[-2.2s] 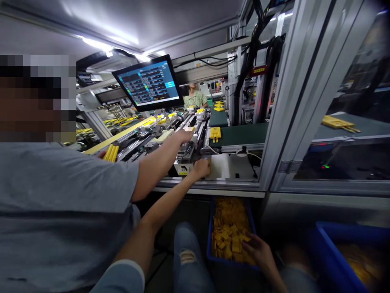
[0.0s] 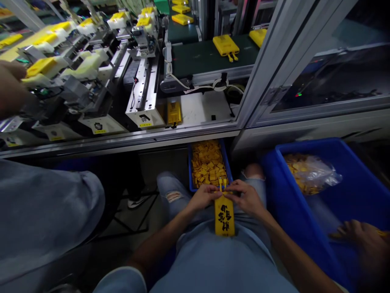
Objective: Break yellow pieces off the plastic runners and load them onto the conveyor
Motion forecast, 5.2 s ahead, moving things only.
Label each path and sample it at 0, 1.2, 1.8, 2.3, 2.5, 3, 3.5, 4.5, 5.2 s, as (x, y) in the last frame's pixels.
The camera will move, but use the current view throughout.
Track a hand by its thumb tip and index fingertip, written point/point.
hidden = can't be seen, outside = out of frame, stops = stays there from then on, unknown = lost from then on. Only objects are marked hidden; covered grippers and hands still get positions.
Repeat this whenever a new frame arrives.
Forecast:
yellow printed power bank shell: (224, 216) (202, 169) (173, 105) (170, 111) (168, 110) (165, 109) stops
yellow printed power bank shell: (225, 45) (225, 45) (225, 45) (225, 45) (225, 45) (194, 41) (211, 66) (226, 218) (223, 223)
small yellow plastic piece: hidden hidden hidden hidden (214, 175) hidden hidden (224, 194) hidden
left hand: (225, 195)/(224, 196) (193, 169)/(185, 165) (178, 112)/(179, 107) (169, 124)/(175, 120) (171, 126)/(175, 121) (195, 66)/(199, 63) (213, 84)/(217, 74) (223, 189)/(225, 195) (218, 211)/(222, 208)
right hand: (225, 195)/(225, 193) (201, 172)/(204, 173) (211, 175)/(212, 176) (213, 176)/(214, 178) (214, 175)/(216, 177) unknown

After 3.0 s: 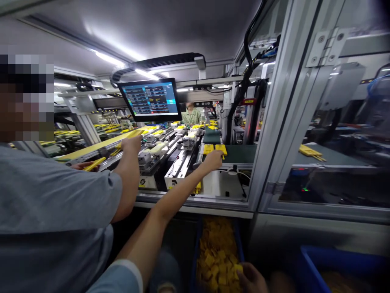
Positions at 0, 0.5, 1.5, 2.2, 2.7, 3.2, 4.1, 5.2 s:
yellow printed power bank shell: (221, 150) (230, 162) outside outside outside (224, 237) (199, 181) (202, 180)
yellow printed power bank shell: (208, 149) (208, 149) (208, 149) (208, 149) (208, 149) (208, 149) (208, 149) (227, 173)
small yellow plastic piece: hidden hidden hidden hidden hidden hidden (234, 262) (260, 270)
left hand: (221, 160)/(223, 158) (231, 171)/(233, 166) (238, 286)/outside outside outside (216, 242)/(209, 236) (196, 191)/(200, 188) (225, 175)/(229, 171)

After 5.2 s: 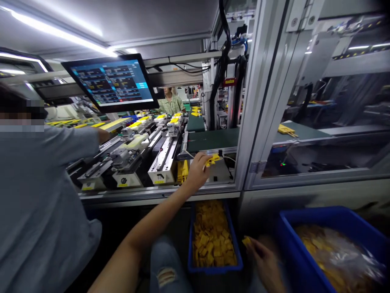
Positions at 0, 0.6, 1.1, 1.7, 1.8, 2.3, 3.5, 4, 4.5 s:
yellow printed power bank shell: (211, 160) outside outside outside outside outside (184, 173) (182, 176) hidden
yellow printed power bank shell: hidden hidden (226, 142) (226, 142) (226, 142) (226, 142) (226, 142) (204, 136) (214, 149)
small yellow plastic piece: (247, 242) (239, 251) (235, 270) hidden hidden hidden hidden hidden hidden
left hand: (209, 163)/(213, 158) (230, 262)/(232, 274) (232, 258)/(239, 277) unknown
right hand: (247, 244)/(244, 238) (240, 251)/(240, 249) (237, 272)/(236, 270) (234, 278)/(240, 283) (231, 283)/(241, 292) (219, 286)/outside unknown

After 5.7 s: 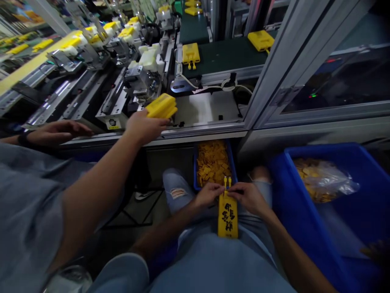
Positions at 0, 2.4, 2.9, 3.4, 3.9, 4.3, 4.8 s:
yellow printed power bank shell: (228, 216) hidden (180, 110) stops
yellow printed power bank shell: (191, 53) (191, 53) (192, 46) (227, 107) (227, 212) stops
small yellow plastic piece: hidden (222, 175) (235, 170) (250, 165) (248, 171) (229, 185) (227, 191)
left hand: (228, 188)/(228, 195) (182, 108)/(187, 108) (209, 64)/(198, 66) (220, 107)/(217, 106) (230, 192)/(226, 193) (228, 186)/(228, 193) (228, 185)/(228, 193)
right hand: (228, 193)/(227, 192) (224, 175)/(223, 173) unknown

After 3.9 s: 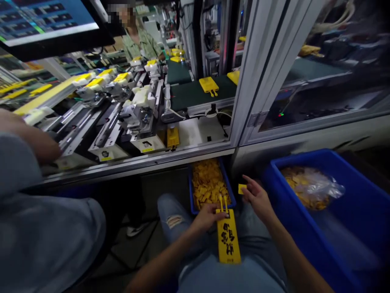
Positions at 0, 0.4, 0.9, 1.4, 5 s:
yellow printed power bank shell: (228, 237) (229, 238) (231, 237) (231, 238) (164, 139)
yellow printed power bank shell: (208, 85) (208, 85) (208, 85) (208, 85) (166, 91)
yellow printed power bank shell: (234, 77) (234, 77) (234, 77) (234, 77) (150, 76)
small yellow plastic piece: (242, 189) (227, 205) (226, 213) (226, 213) hidden
left hand: (228, 213)/(225, 214) (225, 207)/(227, 214) (225, 206)/(227, 214) (224, 206)/(227, 215) (144, 154)/(147, 150)
right hand: (241, 189)/(240, 180) (228, 207)/(224, 202) (224, 211)/(226, 210) (226, 213)/(226, 212) (159, 78)/(163, 84)

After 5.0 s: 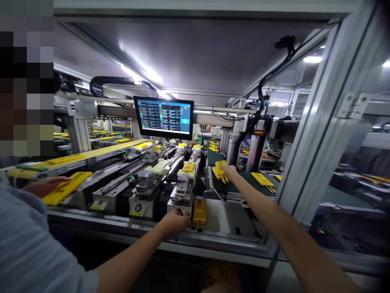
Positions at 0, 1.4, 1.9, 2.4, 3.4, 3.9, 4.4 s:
yellow printed power bank shell: (218, 172) hidden hidden (215, 286) hidden hidden (210, 285)
yellow printed power bank shell: (222, 166) hidden hidden (221, 285) hidden hidden (216, 283)
yellow printed power bank shell: (261, 179) hidden (234, 175) (229, 182) hidden hidden (223, 285)
yellow printed power bank shell: hidden hidden (255, 177) (255, 177) hidden hidden (222, 173)

